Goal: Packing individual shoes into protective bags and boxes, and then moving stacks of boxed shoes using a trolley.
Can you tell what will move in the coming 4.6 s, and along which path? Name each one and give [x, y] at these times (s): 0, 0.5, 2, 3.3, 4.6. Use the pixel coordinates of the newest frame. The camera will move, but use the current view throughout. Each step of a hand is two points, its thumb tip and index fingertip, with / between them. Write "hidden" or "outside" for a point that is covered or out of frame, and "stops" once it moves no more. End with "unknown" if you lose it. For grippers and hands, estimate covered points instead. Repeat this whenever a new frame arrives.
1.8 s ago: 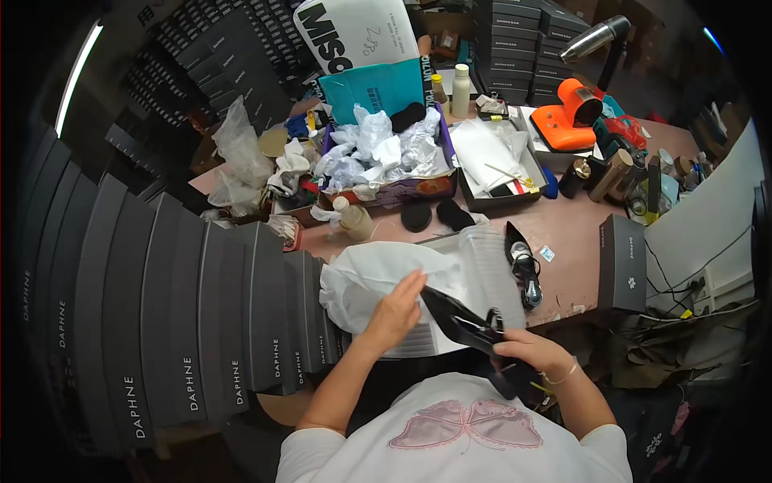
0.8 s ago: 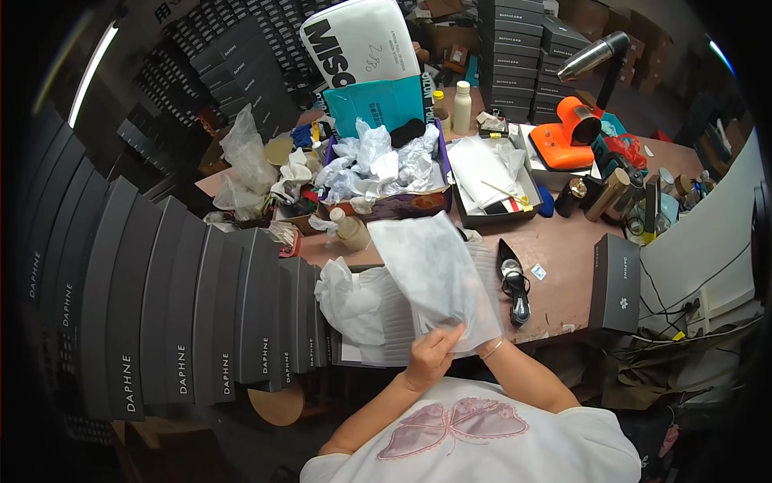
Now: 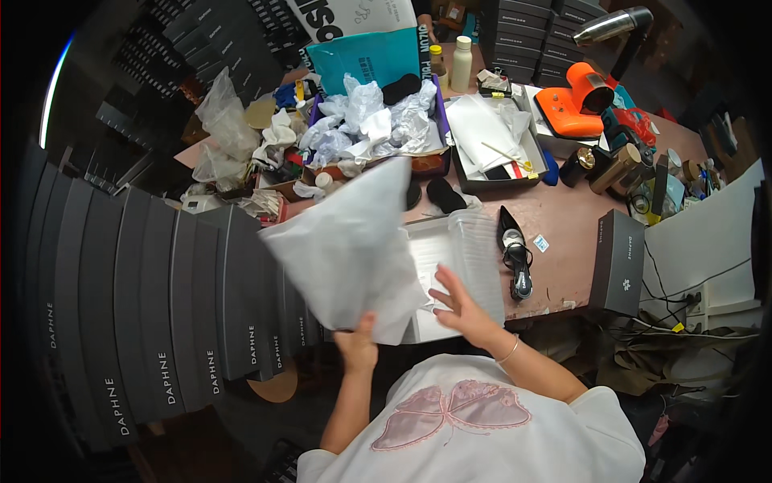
white shoe bag: [350, 251] [409, 277] [422, 265] stops
black pointed slingback shoe: [514, 252] [514, 252] [529, 238] [438, 316] [464, 290]
white shoe bag: [337, 276] [337, 276] [352, 294] [395, 263] [445, 276]
left hand: [379, 315]/[363, 293] [387, 323]/[391, 321] [334, 252]/[323, 248] [397, 290]/[396, 279] [380, 287]/[377, 277]
right hand: [437, 311]/[431, 284] [422, 306]/[433, 274] [527, 268]/[539, 243] [460, 308]/[427, 322] [459, 296]/[456, 265]

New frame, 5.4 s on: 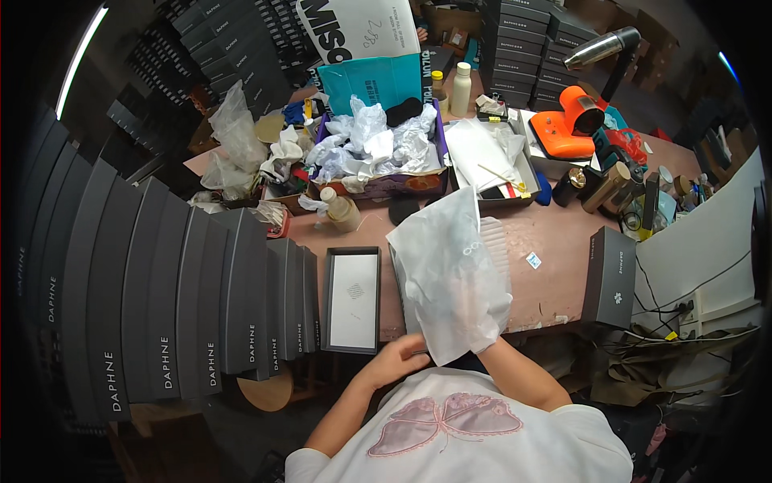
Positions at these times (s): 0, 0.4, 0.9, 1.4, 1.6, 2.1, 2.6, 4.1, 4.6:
white shoe bag: [450, 273] [314, 295] [434, 271] [435, 274] [430, 279] hidden hidden hidden hidden
grey shoebox base: [428, 293] [428, 293] [428, 293] [428, 293] [428, 293] [428, 293] [428, 293] [622, 281] [611, 268]
grey DAPHNE shoebox lid: [352, 299] [352, 299] [352, 299] [352, 299] [352, 299] [352, 299] [345, 295] [634, 273] [621, 264]
white ribbed foam sheet: [489, 260] [489, 260] [489, 260] [489, 260] [442, 296] [418, 289] [409, 282] hidden hidden
left hand: [427, 349]/[432, 339] [350, 331]/[336, 315] [411, 275]/[406, 264] [450, 308]/[427, 283] [435, 318]/[420, 286] [419, 312]/[407, 288] [375, 330]/[369, 326] [610, 305]/[586, 302] [591, 307]/[581, 289]
right hand: [438, 299]/[437, 276] [396, 384]/[377, 369] [444, 324]/[450, 290] [502, 357]/[502, 356] [498, 347]/[495, 344] [466, 340]/[473, 310] [412, 336]/[410, 302] [645, 293]/[630, 299] [640, 266]/[647, 250]

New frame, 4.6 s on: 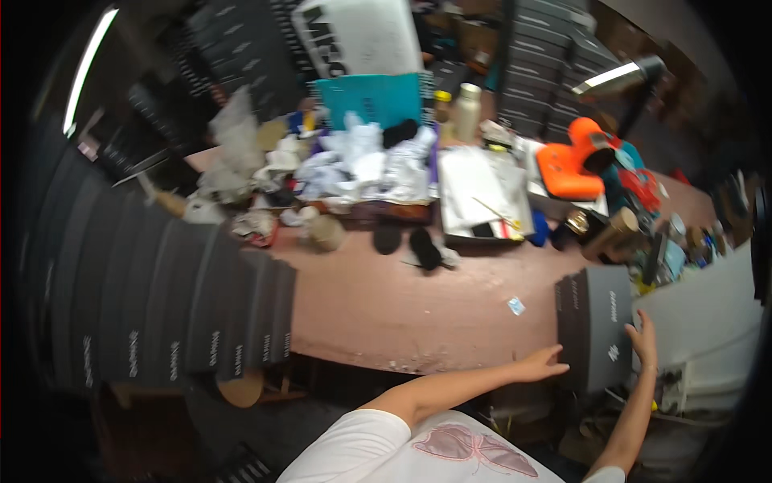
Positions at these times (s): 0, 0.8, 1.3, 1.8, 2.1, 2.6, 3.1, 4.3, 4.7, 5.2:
grey shoebox base: hidden [73, 378] [365, 346] [384, 332] [376, 328] stops
grey DAPHNE shoebox lid: hidden [50, 301] [372, 334] [390, 322] [315, 336] stops
white ribbed foam sheet: hidden hidden hidden hidden [381, 329] [381, 329] [386, 329] [338, 324] [332, 325] [332, 325]
small white product tag: hidden hidden hidden hidden hidden hidden hidden hidden [366, 355] [341, 346]
shoe wrapped in white bag: hidden hidden hidden hidden hidden hidden hidden [346, 317] [346, 317] [409, 309]
left hand: [565, 366]/[560, 343] [309, 376]/[299, 347] [330, 340]/[349, 333] [347, 337]/[354, 332] [288, 328]/[287, 317] [338, 361]/[331, 348] [374, 364]/[365, 333] [362, 342]/[358, 318] [353, 337]/[360, 336] [344, 342]/[349, 337]
right hand: [630, 326]/[640, 309] [118, 360]/[52, 362] [413, 402]/[390, 381] [419, 334]/[417, 337] [369, 307]/[369, 299] [402, 253]/[399, 249] [400, 327]/[402, 320] [391, 376]/[389, 367] [364, 354]/[377, 337] [423, 343]/[431, 336]

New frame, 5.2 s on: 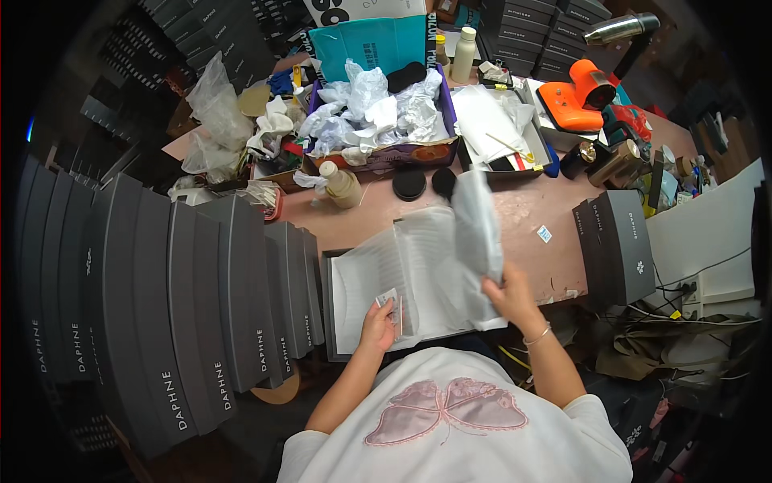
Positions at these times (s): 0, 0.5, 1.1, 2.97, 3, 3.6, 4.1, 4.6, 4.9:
white ribbed foam sheet: [404, 275] [415, 270] [481, 254] [436, 271] stops
small white product tag: [388, 304] [415, 300] hidden hidden hidden hidden [428, 299] stops
shoe wrapped in white bag: [479, 245] [504, 237] stops
white shoe bag: hidden hidden [438, 271] [410, 277] [410, 276] [423, 299] [337, 284] [337, 264] [337, 264]
black pointed shoe with chain strap: hidden hidden hidden hidden hidden [429, 290] [479, 234] [395, 283] [403, 300]
crumpled white paper wad: hidden hidden hidden hidden hidden hidden hidden [383, 277] [399, 294]
left hand: [392, 299]/[395, 294] [416, 296]/[415, 284] [424, 305]/[416, 285] [397, 300]/[383, 283] [395, 301]/[381, 285] [394, 319]/[394, 299] [310, 314]/[305, 304] [349, 276]/[397, 255] [369, 286]/[409, 291]
right hand: [486, 281]/[489, 273] [445, 292]/[443, 267] [514, 293]/[507, 294] [431, 267]/[427, 245] [433, 266]/[427, 245] [482, 273]/[471, 245] [522, 243]/[527, 234] [448, 305]/[421, 324] [438, 290]/[434, 282]

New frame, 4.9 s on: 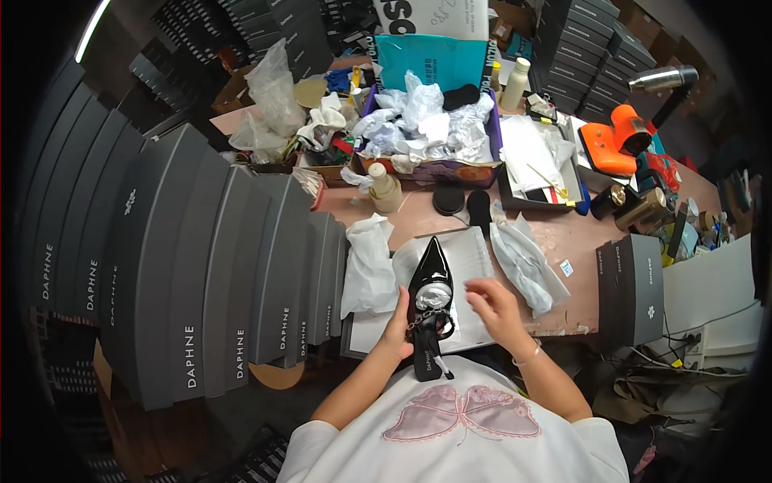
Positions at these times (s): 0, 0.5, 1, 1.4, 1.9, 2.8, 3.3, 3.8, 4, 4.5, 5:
black pointed shoe with chain strap: [431, 304] [426, 304] [425, 312] [422, 312] [417, 311] [415, 320] [413, 320] [415, 319] [425, 312] [413, 315] [418, 321]
crumpled white paper wad: [433, 295] [461, 278] [458, 256] stops
white toe shaper insert: hidden hidden [425, 295] [421, 294] [464, 254] [455, 252] [455, 252] [455, 252] [455, 252] [449, 251] [415, 302]
left hand: [401, 286]/[437, 297] [433, 325]/[431, 305] [432, 323]/[433, 312] [429, 330]/[432, 313] [424, 329]/[423, 312] [391, 272]/[398, 272] [387, 269]/[399, 261] [382, 270]/[406, 273] [388, 308]/[419, 304] [423, 328]/[408, 305] [421, 334]/[405, 302]
right hand: [466, 299]/[463, 292] [435, 296]/[432, 282] [446, 286]/[452, 275] [443, 299]/[441, 286] [451, 290]/[453, 274] [388, 315]/[407, 312] [399, 348]/[407, 320] [387, 325]/[405, 311] [406, 334]/[418, 301] [457, 262]/[459, 261] [433, 306]/[423, 296]

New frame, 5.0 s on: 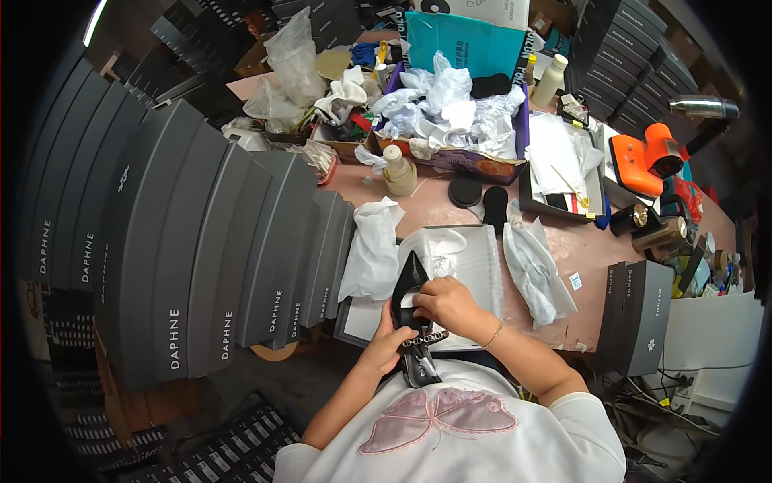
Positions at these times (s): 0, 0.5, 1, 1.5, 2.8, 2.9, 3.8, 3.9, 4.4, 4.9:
black pointed shoe with chain strap: [414, 316] [403, 314] [413, 314] [413, 324] [417, 302] [417, 301] [428, 300] [430, 299] [439, 299] [447, 303]
crumpled white paper wad: [443, 262] [443, 262] [443, 262] [443, 262] [435, 321] [433, 321] [435, 325] [439, 315] [456, 310] [468, 311]
left hand: [414, 332]/[403, 295] [406, 328]/[388, 294] [410, 325]/[398, 294] [411, 326]/[403, 301] [420, 321]/[397, 283] [420, 320]/[395, 282] [429, 324]/[410, 277] [430, 324]/[416, 276] [437, 324]/[422, 277] [438, 325]/[428, 280]
right hand: [431, 304]/[422, 292] [461, 243]/[460, 235] [406, 281]/[390, 258] [408, 301]/[386, 269] [440, 318]/[448, 299] [440, 318]/[448, 308] [440, 320]/[436, 315] [442, 310]/[442, 306] [448, 301]/[463, 271] [450, 294]/[467, 237]

